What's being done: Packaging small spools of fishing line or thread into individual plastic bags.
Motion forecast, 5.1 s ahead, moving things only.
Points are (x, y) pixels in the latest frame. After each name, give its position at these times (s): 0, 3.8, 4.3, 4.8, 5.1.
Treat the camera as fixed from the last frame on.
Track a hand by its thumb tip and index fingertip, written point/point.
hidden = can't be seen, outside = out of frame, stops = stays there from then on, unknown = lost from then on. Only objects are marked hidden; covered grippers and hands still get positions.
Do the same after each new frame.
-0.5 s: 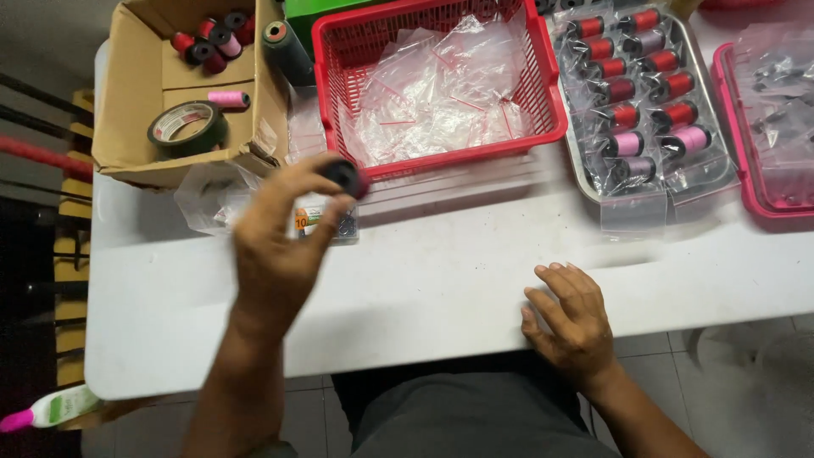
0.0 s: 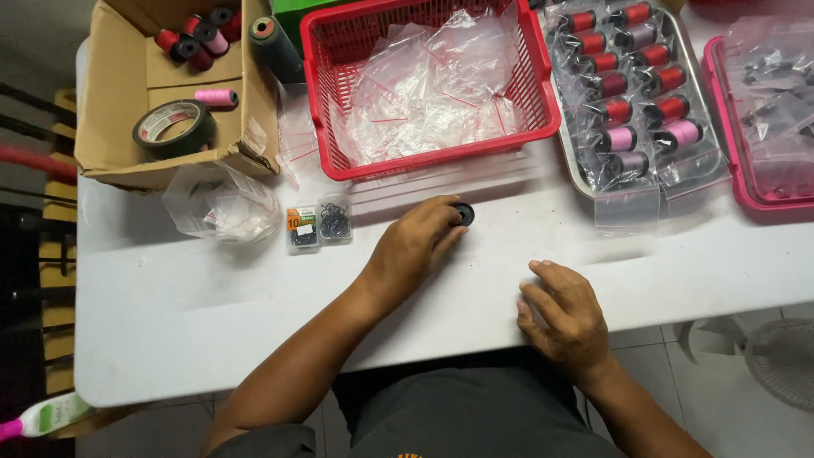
small clear zip bag: hidden (501, 17) (495, 15) (498, 40) (504, 94)
right hand: (520, 302)/(523, 288) outside/(503, 5) (518, 1)/(519, 3) (514, 11)/(506, 33) (507, 21)/(519, 65)

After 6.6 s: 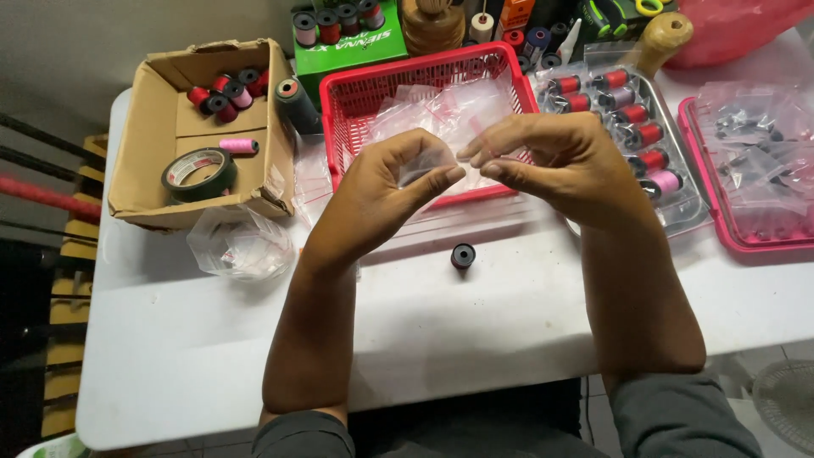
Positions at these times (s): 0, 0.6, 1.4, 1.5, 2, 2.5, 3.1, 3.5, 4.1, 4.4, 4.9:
maroon thread spool: (463, 257) (463, 257) (463, 257) (463, 257) (463, 257) (464, 253) (494, 182) (469, 137) (444, 172) (433, 176) (449, 162)
small clear zip bag: (452, 159) (461, 129) (454, 152) (454, 154) (407, 134) (382, 195) (380, 204) (406, 214) (405, 207) (397, 207) (423, 179)
left hand: (460, 170)/(449, 176) (388, 111)/(391, 123) (489, 172)/(458, 104) (491, 170)/(456, 104) (443, 153)/(418, 100) (336, 132)/(446, 140) (351, 149)/(462, 168) (401, 163)/(488, 191) (416, 146)/(482, 177) (414, 132)/(465, 178) (375, 126)/(463, 152)
right hand: (488, 167)/(478, 150) (506, 156)/(487, 149) (469, 171)/(461, 183) (473, 170)/(464, 176) (523, 164)/(508, 135) (454, 285)/(439, 260) (499, 210)/(493, 177) (479, 158)/(478, 118) (453, 208)/(445, 152) (441, 206)/(436, 162) (463, 163)/(471, 162)

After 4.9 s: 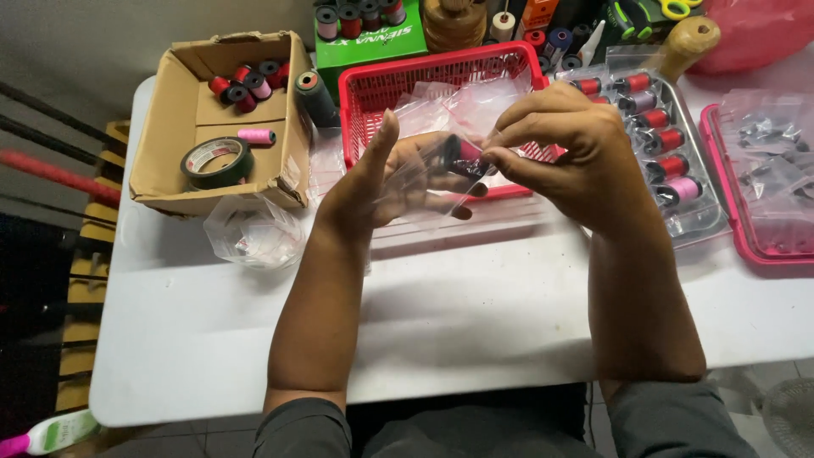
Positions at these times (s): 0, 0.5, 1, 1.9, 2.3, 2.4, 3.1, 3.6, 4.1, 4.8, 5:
maroon thread spool: (466, 156) (467, 174) (467, 155) (461, 135) (448, 138) (443, 135) (446, 136) (487, 180) (468, 137) (451, 126) (451, 124)
small clear zip bag: (439, 172) (473, 150) (479, 136) (493, 129) (486, 129) (484, 130) (485, 120) (498, 133) (469, 101) (455, 98) (454, 93)
left hand: (394, 117)/(479, 147) (456, 205)/(473, 163) (465, 184)/(472, 141) (467, 154)/(470, 137) (476, 165)/(469, 129) (472, 162)/(463, 121) (481, 159)/(483, 145) (498, 175)/(488, 160) (449, 132)/(448, 122) (433, 119)/(434, 121) (437, 116)/(438, 119)
right hand: (480, 157)/(489, 157) (528, 118)/(517, 127) (517, 158)/(533, 168) (514, 155)/(485, 150) (509, 155)/(490, 156) (508, 155)/(495, 157) (521, 134)/(520, 138) (536, 113)/(555, 62) (486, 112)/(481, 117) (487, 107)/(477, 105) (490, 102)/(480, 100)

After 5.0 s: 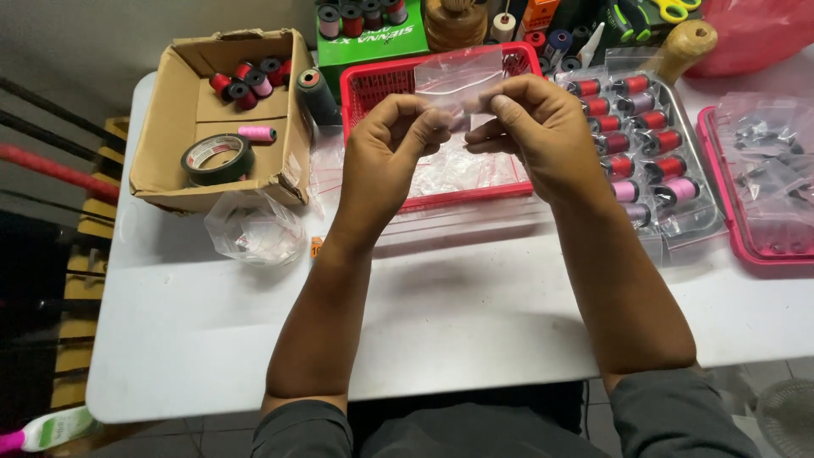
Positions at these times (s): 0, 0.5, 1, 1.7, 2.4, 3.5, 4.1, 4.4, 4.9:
small clear zip bag: (458, 92) (466, 83) (466, 84) (460, 87) (455, 101) (459, 105) stops
left hand: (441, 114)/(441, 117) (441, 127)/(433, 113) (439, 115)/(432, 114) (441, 113)/(434, 117) (431, 113)/(428, 120) (433, 114)/(442, 123) (445, 115)/(454, 114) (447, 124)/(454, 124) (448, 124)/(461, 127)
right hand: (493, 101)/(482, 99) (507, 91)/(498, 92) (507, 93)/(498, 97) (499, 96)/(487, 95) (480, 110)/(466, 109) (495, 106)/(475, 108) (489, 109)/(475, 111) (485, 111)/(474, 113) (488, 107)/(484, 105)

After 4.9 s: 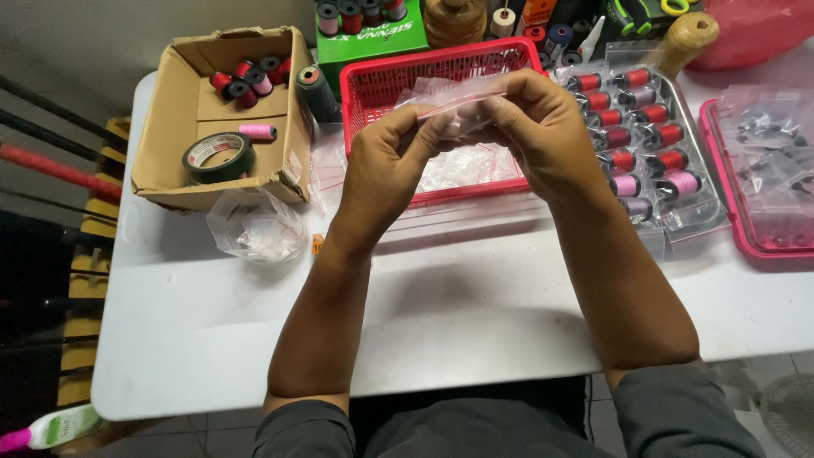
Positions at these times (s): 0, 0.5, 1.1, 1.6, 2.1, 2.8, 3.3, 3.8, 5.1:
maroon thread spool: (458, 123) (462, 124) (473, 126) (470, 134) (471, 155) (474, 163) (477, 163) (481, 169) hidden
small clear zip bag: (462, 107) (465, 108) (480, 115) (480, 117) (475, 128) (478, 139) (476, 140) (482, 147) (456, 97)
left hand: (448, 120)/(461, 123) (444, 118)/(456, 123) (453, 123)/(465, 126) (457, 128)/(472, 130) (454, 128)/(459, 128) (462, 133)/(463, 135) (462, 132)/(455, 130) (454, 131)/(453, 140) (471, 127)/(459, 109)
right hand: (487, 103)/(483, 101) (500, 98)/(505, 93) (505, 103)/(509, 100) (499, 112)/(503, 112) (488, 118)/(492, 118) (481, 127)/(487, 127) (478, 128)/(484, 128) (479, 134)/(489, 129) (477, 119)/(461, 102)

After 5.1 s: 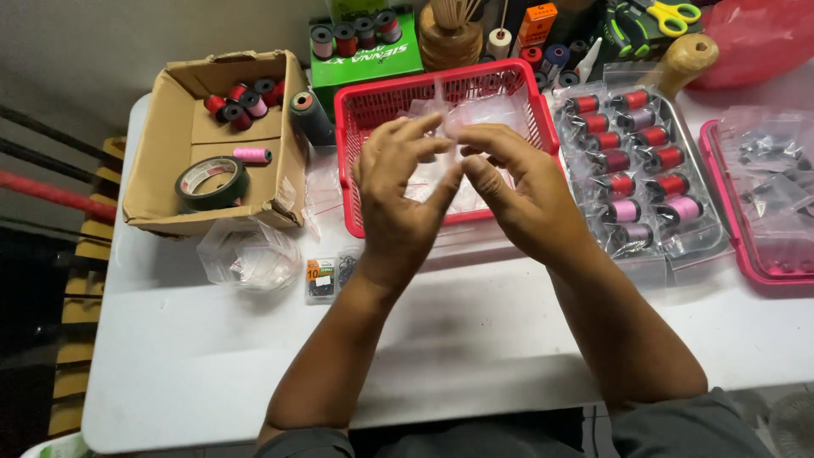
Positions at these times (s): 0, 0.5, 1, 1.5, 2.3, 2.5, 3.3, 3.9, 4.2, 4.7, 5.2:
maroon thread spool: hidden (466, 211) (467, 230) (448, 213) (439, 200) (460, 203) (448, 206) (428, 202) (450, 201) (476, 194) (490, 186)
small clear zip bag: (448, 134) (473, 181) (486, 202) (472, 196) (460, 179) (472, 178) (467, 180) (447, 178) (467, 179) (497, 166) (510, 163)
left hand: (463, 164)/(450, 146) (447, 153)/(436, 135) (480, 180)/(472, 176) (446, 175)/(444, 171) (431, 169)/(425, 170) (450, 169)/(446, 169) (441, 180)/(429, 180) (419, 170)/(411, 170) (462, 179)/(452, 166) (460, 179)/(459, 179) (449, 186)/(443, 172)
right hand: (469, 157)/(453, 136) (489, 152)/(478, 152) (476, 186)/(469, 174) (476, 181)/(474, 175) (483, 175)/(479, 167) (467, 179)/(469, 165) (464, 175)/(478, 168) (483, 163)/(490, 154) (464, 187)/(464, 172) (500, 158)/(498, 156) (515, 164)/(506, 157)

